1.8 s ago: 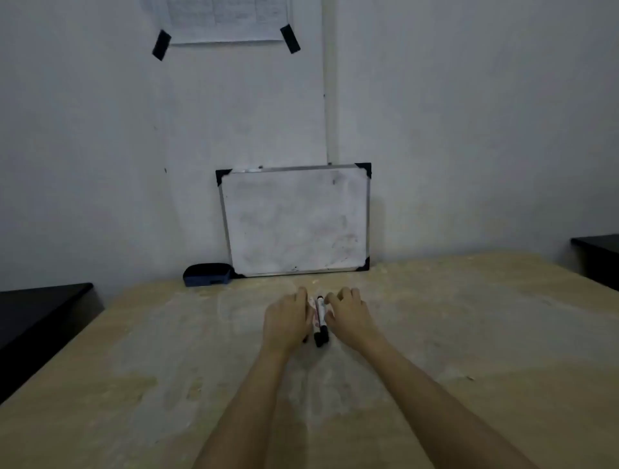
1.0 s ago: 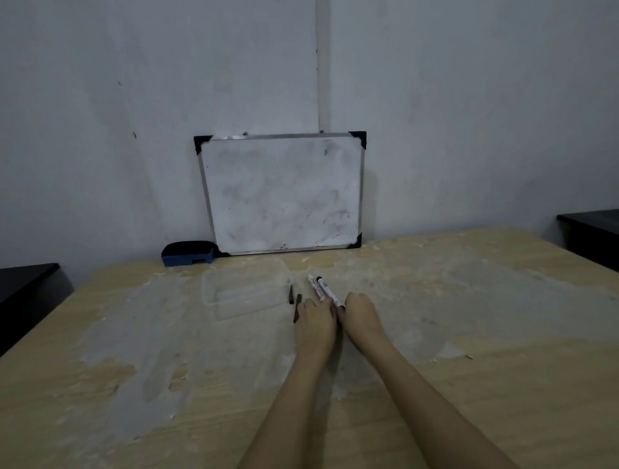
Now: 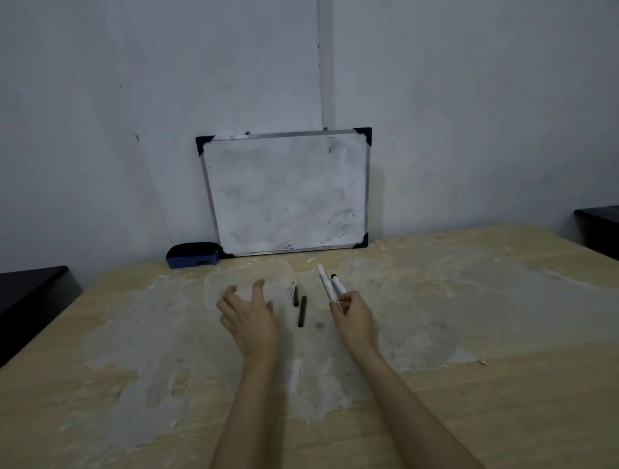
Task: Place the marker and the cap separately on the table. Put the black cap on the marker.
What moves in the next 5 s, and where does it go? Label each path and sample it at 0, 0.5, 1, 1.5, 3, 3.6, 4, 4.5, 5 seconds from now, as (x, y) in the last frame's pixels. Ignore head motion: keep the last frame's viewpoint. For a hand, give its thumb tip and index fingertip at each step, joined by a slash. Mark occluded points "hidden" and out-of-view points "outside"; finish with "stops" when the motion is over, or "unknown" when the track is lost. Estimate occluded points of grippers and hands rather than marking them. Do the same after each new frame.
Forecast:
white marker with red label: (330, 289) (331, 289) (323, 299) (324, 313) (348, 311) (345, 301) (317, 312) (324, 299) (329, 305)
clear plastic container: (250, 286) (237, 289) (232, 293) stops
black ink cartridge: hidden hidden hidden hidden hidden hidden hidden (300, 323) (291, 312)
white marker end cap: hidden hidden hidden hidden (292, 321) (307, 327) stops
left hand: (266, 304)/(259, 287) (223, 302)/(230, 296) (296, 300)/(300, 297) (305, 308)/(311, 324) (279, 309)/(291, 337) (316, 320)/(298, 310) (280, 310)/(308, 302) (298, 316)/(311, 311) (282, 314)/(293, 313)
right hand: (334, 298)/(338, 298) (332, 298)/(333, 290) (352, 310)/(340, 290) (332, 300)/(342, 305) (372, 295)/(372, 323) (356, 301)/(361, 303) (323, 305)/(327, 300) (330, 289)/(326, 281) (338, 302)/(336, 294)

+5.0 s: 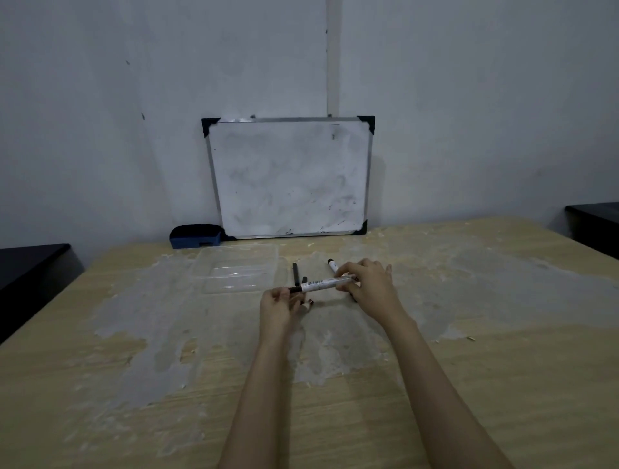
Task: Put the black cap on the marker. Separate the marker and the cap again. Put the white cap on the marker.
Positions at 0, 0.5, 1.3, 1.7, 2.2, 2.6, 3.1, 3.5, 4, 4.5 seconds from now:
white marker with red label: (330, 283) (326, 273) (336, 277) (344, 283) (348, 277) (341, 284) (335, 282) (327, 272) (327, 269) (344, 289)
black ink cartridge: (305, 281) (305, 281) (305, 281) (303, 276) (301, 270) (296, 286) (294, 278) (303, 249) hidden hidden
black ink cartridge: (293, 289) (239, 259) (246, 269) (250, 274) stops
white marker end cap: (308, 306) (308, 306) (308, 306) (308, 306) (308, 306) (308, 306) (308, 306) (308, 306) (308, 306) (304, 288)
left hand: (284, 291)/(294, 290) (219, 257)/(220, 257) (258, 243)/(247, 246) (305, 279)/(293, 281) (294, 276)/(289, 276) (287, 290)/(289, 287) (299, 278)/(292, 266) (302, 251)/(299, 246) (311, 275)/(303, 270) (302, 291)/(305, 285)
right hand: (338, 281)/(336, 273) (330, 277)/(332, 269) (342, 281)/(345, 273) (351, 289)/(353, 281) (355, 282)/(355, 274) (348, 286)/(345, 277) (340, 285)/(337, 275) (330, 280)/(327, 270) (328, 283)/(328, 276) (358, 293)/(354, 282)

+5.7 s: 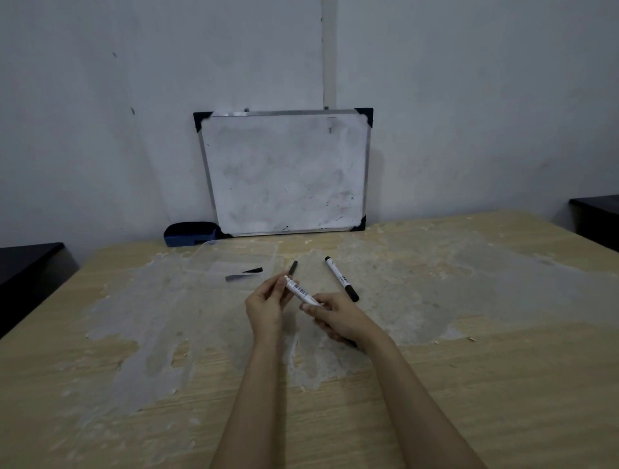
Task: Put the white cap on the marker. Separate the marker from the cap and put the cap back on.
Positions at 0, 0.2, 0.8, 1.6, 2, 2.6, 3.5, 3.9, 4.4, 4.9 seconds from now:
white marker with red label: (309, 300) (308, 302) (305, 303) (292, 306) (294, 307) (297, 302) (310, 280) (306, 287) stops
white marker with black cap: (340, 278) (340, 278) (340, 278) (340, 278) (340, 278) (340, 278) (340, 278) (335, 269) (331, 267) (342, 290)
left hand: (282, 280)/(285, 272) (282, 282)/(284, 276) (280, 284)/(281, 278) (275, 275)/(287, 274) (279, 276)/(292, 277) (274, 277)/(287, 274) (298, 302)/(307, 292) (301, 296)/(305, 290) (297, 273)/(286, 256) (310, 286)/(316, 284)
right hand: (303, 304)/(299, 307) (303, 305)/(300, 312) (300, 307)/(300, 318) (283, 304)/(277, 314) (286, 305)/(283, 316) (290, 298)/(291, 314) (308, 285)/(314, 276) (340, 292)/(356, 290) (352, 275)/(342, 273) (343, 296)/(349, 298)

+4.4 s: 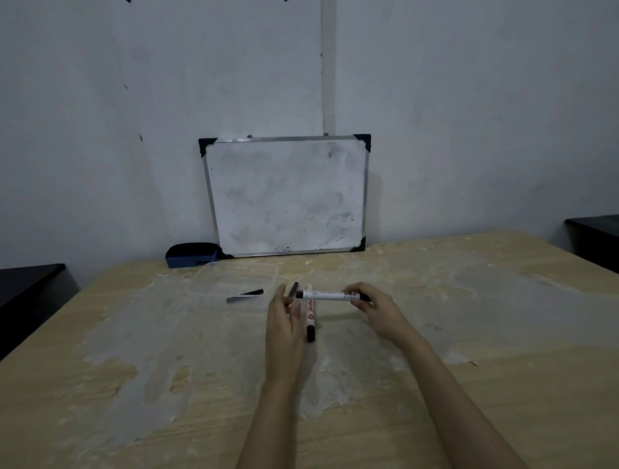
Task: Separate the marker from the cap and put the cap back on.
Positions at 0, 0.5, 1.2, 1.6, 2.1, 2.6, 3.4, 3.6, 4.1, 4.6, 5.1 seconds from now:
white marker with black cap: (334, 296) (341, 315) (338, 324) (345, 316) (346, 306) (336, 309) (323, 289) (328, 287) (341, 292) (339, 308) (346, 301)
black ink cartridge: hidden hidden hidden hidden hidden hidden (302, 309) (301, 307) (235, 280) (240, 290) (235, 284)
left hand: (298, 296)/(288, 279) (311, 309)/(317, 306) (312, 312)/(314, 326) (285, 304)/(302, 316) (284, 319)/(278, 319) (275, 297)/(270, 296) (300, 314)/(313, 307) (296, 315)/(304, 310) (212, 282)/(216, 277) (222, 284)/(219, 292) (290, 288)/(284, 289)
right hand: (353, 297)/(343, 295) (344, 318)/(350, 320) (341, 324)/(354, 334) (349, 318)/(353, 329) (343, 307)/(358, 317) (342, 308)/(349, 314) (337, 276)/(332, 269) (338, 280)/(335, 270) (344, 298)/(345, 293) (344, 310)/(346, 307) (350, 306)/(352, 300)

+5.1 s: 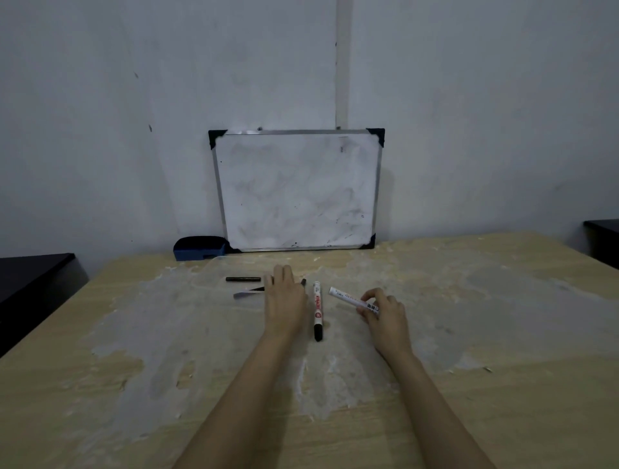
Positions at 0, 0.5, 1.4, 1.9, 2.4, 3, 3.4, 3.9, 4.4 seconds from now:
white marker with black cap: (355, 301) (355, 300) (352, 302) (351, 302) (337, 306) (352, 288) (336, 303) (330, 306) (300, 317)
black ink cartridge: (303, 283) (305, 285) (300, 305) (303, 305) (306, 306) hidden hidden hidden hidden
black marker end cap: (294, 325) (294, 325) (294, 325) (294, 325) (295, 325) (296, 324) (301, 302) (299, 307) (275, 296)
left hand: (298, 285)/(292, 286) (285, 295)/(284, 289) (280, 322)/(281, 315) (284, 323)/(285, 314) (303, 318)/(301, 299) (294, 319)/(292, 314) (299, 304)/(300, 295) (300, 307)/(306, 299) (275, 294)/(279, 285)
right hand: (359, 306)/(361, 300) (359, 304)/(362, 297) (360, 311)/(358, 301) (361, 309)/(359, 299) (346, 310)/(343, 302) (354, 297)/(352, 291) (352, 316)/(344, 303) (344, 315)/(337, 304) (301, 327)/(305, 325)

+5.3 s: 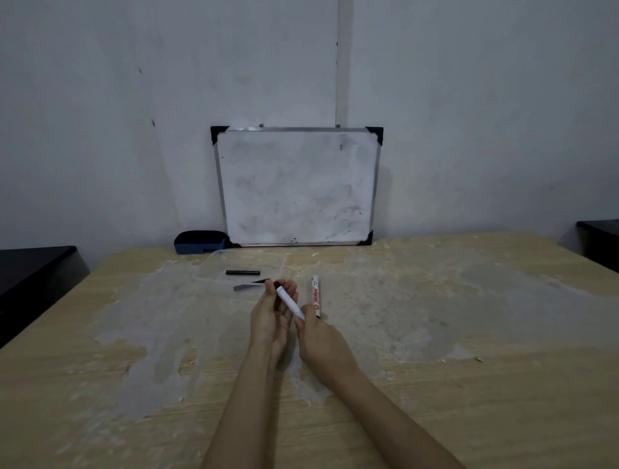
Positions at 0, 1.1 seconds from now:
white marker with black cap: (295, 308) (326, 294)
left hand: (274, 282)/(290, 283) (326, 323)/(330, 308)
right hand: (295, 315)/(296, 308) (329, 295)/(332, 304)

